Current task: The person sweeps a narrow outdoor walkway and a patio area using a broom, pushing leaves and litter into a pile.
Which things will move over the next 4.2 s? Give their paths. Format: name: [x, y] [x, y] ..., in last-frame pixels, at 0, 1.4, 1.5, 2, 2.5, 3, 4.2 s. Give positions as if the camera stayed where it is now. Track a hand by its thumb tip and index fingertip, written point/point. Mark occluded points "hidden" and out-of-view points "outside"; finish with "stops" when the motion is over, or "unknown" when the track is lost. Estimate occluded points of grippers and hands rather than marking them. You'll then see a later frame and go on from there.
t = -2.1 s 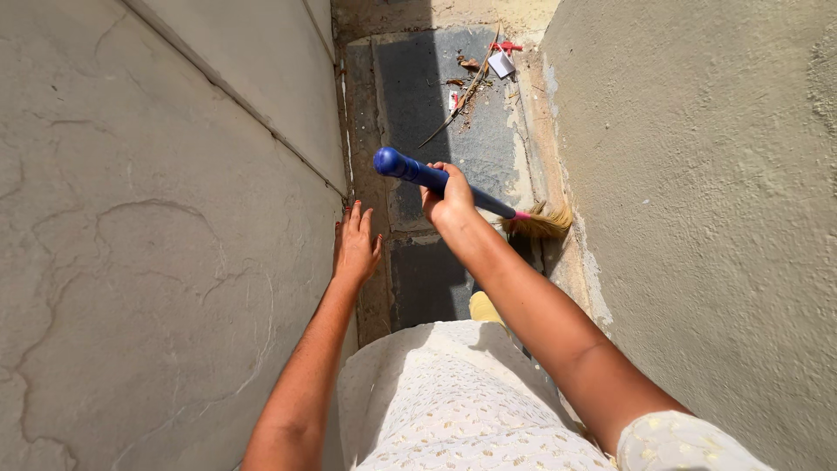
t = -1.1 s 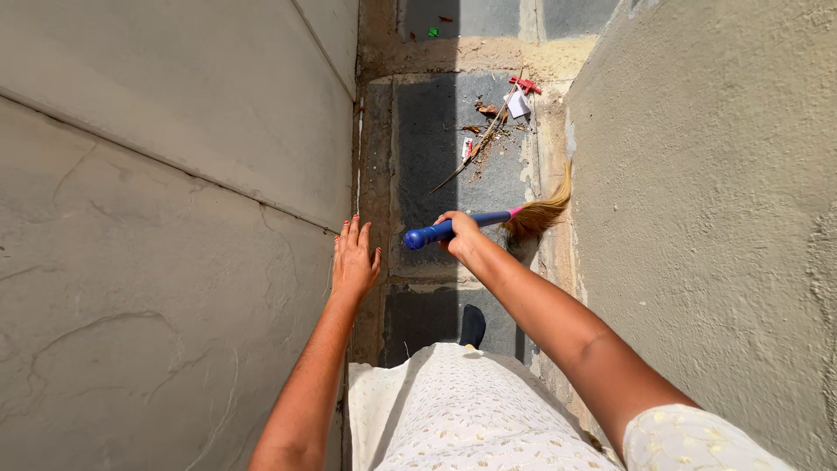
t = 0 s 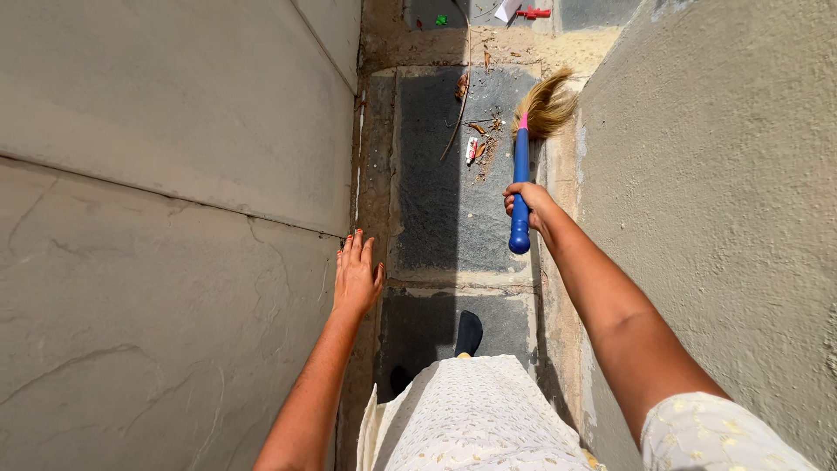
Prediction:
grass broom with blue handle: [522, 154] [610, 169] [606, 148] [487, 241] [555, 165] [446, 192] [357, 158]
long thin twig: [466, 89] [466, 89] [466, 89] [466, 89] [494, 45] hidden outside
dry brown leaves and crumbs: [481, 131] [445, 147] [442, 117] [442, 117] [461, 81] [491, 18] [491, 18]
left hand: [378, 265]/[368, 236] [358, 295]/[348, 266] [360, 291]/[349, 263] [397, 267]/[390, 239] [378, 266]/[366, 238] [385, 248]/[374, 221] [324, 198]/[310, 171]
right hand: [506, 190]/[507, 191] [649, 208]/[674, 198] [638, 208]/[665, 202] [582, 304]/[598, 296] [589, 228]/[603, 230] [497, 272]/[509, 272] [378, 201]/[384, 199]

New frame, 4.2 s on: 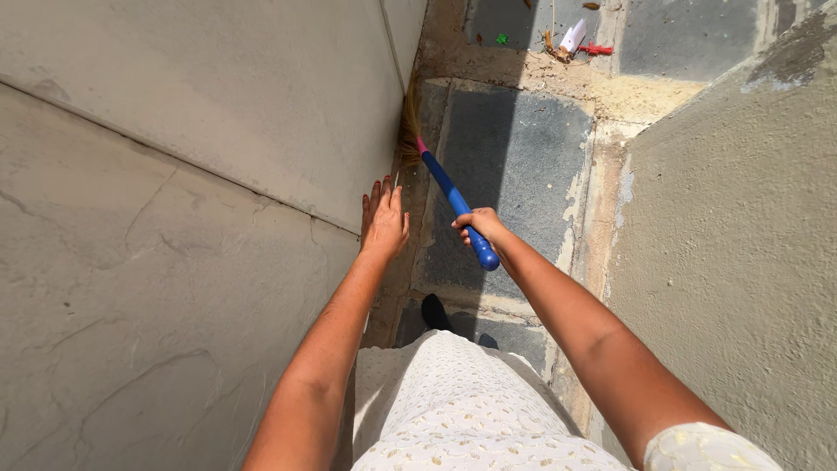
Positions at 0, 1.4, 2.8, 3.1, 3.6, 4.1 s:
grass broom with blue handle: [439, 177] [466, 46] [625, 33] [587, 90] [654, 64] [579, 68]
folded white paper: [573, 37] [573, 37] outside [591, 27] stops
red plastic scrap: [596, 50] [596, 50] outside [608, 49] stops
dry brown leaves and crumbs: [556, 50] [556, 50] outside [592, 34] stops
left hand: [405, 214]/[396, 184] [425, 105]/[419, 71] [486, 53]/[486, 24] [513, 58]/[518, 31] [498, 58]/[503, 32] [475, 49]/[478, 19]
right hand: [454, 223]/[457, 222] [485, 106]/[484, 98] [632, 99]/[640, 87] [646, 174]/[651, 154] [675, 144]/[689, 129] [531, 71]/[533, 73]

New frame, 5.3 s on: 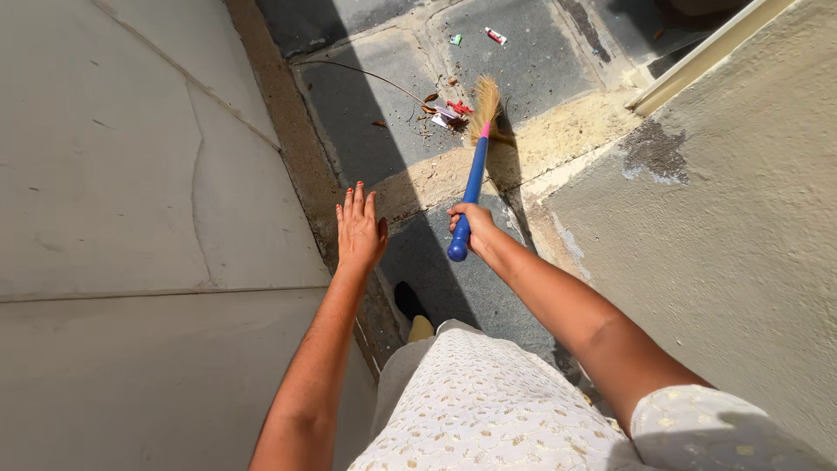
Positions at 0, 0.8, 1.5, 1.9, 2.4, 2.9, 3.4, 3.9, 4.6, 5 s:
grass broom with blue handle: [477, 166] [494, 110] [534, 110] [558, 70] [575, 70] [491, 98] [437, 53] [428, 134] [450, 143] [468, 233]
folded white paper: [443, 116] [443, 116] [443, 116] [443, 116] [443, 116] [443, 116] [442, 11] [438, 63] stops
red plastic scrap: [459, 109] [459, 109] [459, 109] [459, 109] [459, 109] [459, 109] [473, 27] [447, 6] stops
dry brown leaves and crumbs: [445, 120] [445, 120] [445, 120] [445, 120] [445, 120] [445, 120] [444, 17] [441, 62] stops
left hand: [380, 218]/[369, 188] [366, 135]/[363, 107] [428, 74]/[429, 44] [452, 70]/[454, 41] [446, 75]/[447, 49] [420, 69]/[416, 40] [363, 108]/[352, 78] [356, 159]/[348, 132] [372, 181]/[367, 156] [406, 199]/[395, 173]
right hand: [449, 207]/[454, 206] [457, 133]/[463, 134] [487, 121]/[494, 123] [517, 130]/[520, 131] [542, 99]/[548, 98] [433, 117]/[436, 120] [406, 80]/[415, 88] [412, 123]/[415, 141] [478, 211]/[485, 215] [534, 272]/[546, 278]

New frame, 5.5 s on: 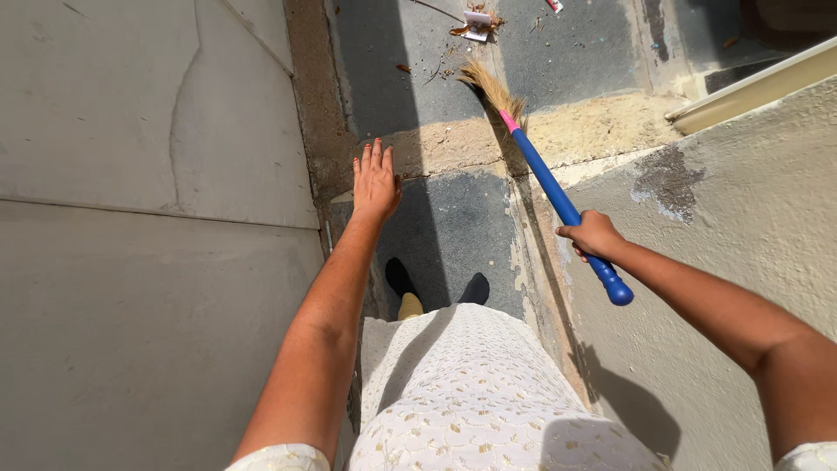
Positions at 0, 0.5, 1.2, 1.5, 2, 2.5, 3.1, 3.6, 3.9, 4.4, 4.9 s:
grass broom with blue handle: [538, 166] [441, 196] [487, 146] [382, 174] [490, 119] [405, 85] [472, 33] outside outside outside outside
long thin twig: [438, 9] [438, 9] [438, 9] [438, 9] [438, 9] [438, 9] [438, 9] [438, 9] [438, 9] outside outside
left hand: [393, 177]/[386, 147] [380, 189]/[372, 159] [358, 183]/[348, 154] [345, 184]/[335, 154] [308, 167]/[295, 137] [326, 129]/[314, 97] [343, 66]/[332, 32] [352, 31]/outside [338, 4]/outside outside outside
right hand: [557, 232]/[574, 238] [519, 259]/[530, 249] [531, 239]/[546, 215] [459, 239]/[465, 234] [524, 175]/[537, 182] [466, 170]/[481, 166] [512, 90]/[520, 97] [486, 16]/[492, 22] [393, 30]/[403, 39] [420, 11]/[430, 19] outside

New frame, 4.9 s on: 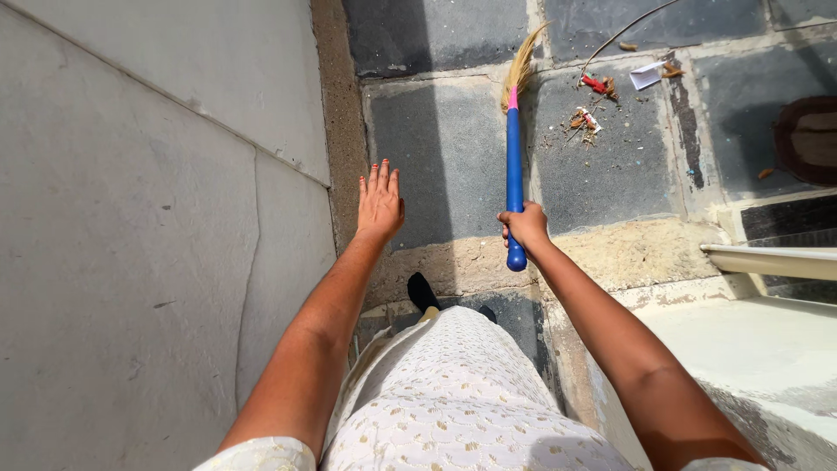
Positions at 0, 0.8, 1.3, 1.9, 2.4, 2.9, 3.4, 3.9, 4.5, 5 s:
grass broom with blue handle: [514, 144] [450, 139] [475, 103] [417, 107] [542, 37] outside [454, 13] outside [403, 13] outside
left hand: [396, 198]/[392, 169] [351, 180]/[340, 145] [352, 177]/[339, 146] [358, 137]/[345, 105] [390, 90]/[378, 56] [377, 44]/[364, 11] [364, 18]/outside [377, 1]/outside [362, 0]/outside outside
right hand: [499, 217]/[506, 215] [463, 189]/[468, 190] [467, 170]/[471, 171] [458, 161]/[458, 157] [532, 95]/[536, 97] [446, 56]/[442, 50] [486, 59]/[486, 64] [491, 13]/[495, 15] [450, 63]/[450, 57] [527, 42]/[531, 47]

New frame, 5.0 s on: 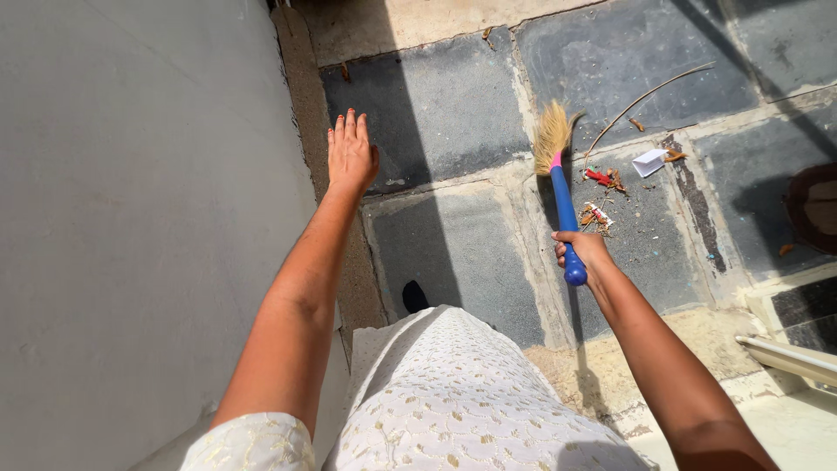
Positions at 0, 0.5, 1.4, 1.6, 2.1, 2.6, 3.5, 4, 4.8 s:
grass broom with blue handle: [562, 191] [400, 122] [456, 96] [419, 66] [354, 57] outside [289, 9] [335, 8] outside
left hand: [369, 147]/[359, 114] [349, 128]/[330, 96] [317, 134]/[292, 110] [317, 113]/[292, 88] [314, 60]/[286, 29] [277, 61]/[247, 36] [270, 70]/[243, 46] [282, 63]/[259, 37] [268, 54]/[250, 27]
right hand: [554, 235]/[559, 238] [420, 205]/[424, 202] [450, 135]/[450, 137] [416, 128]/[418, 130] [384, 100]/[387, 103] [317, 73]/[321, 74] [312, 79]/[318, 78] [319, 61]/[318, 62] [388, 12]/[393, 12]

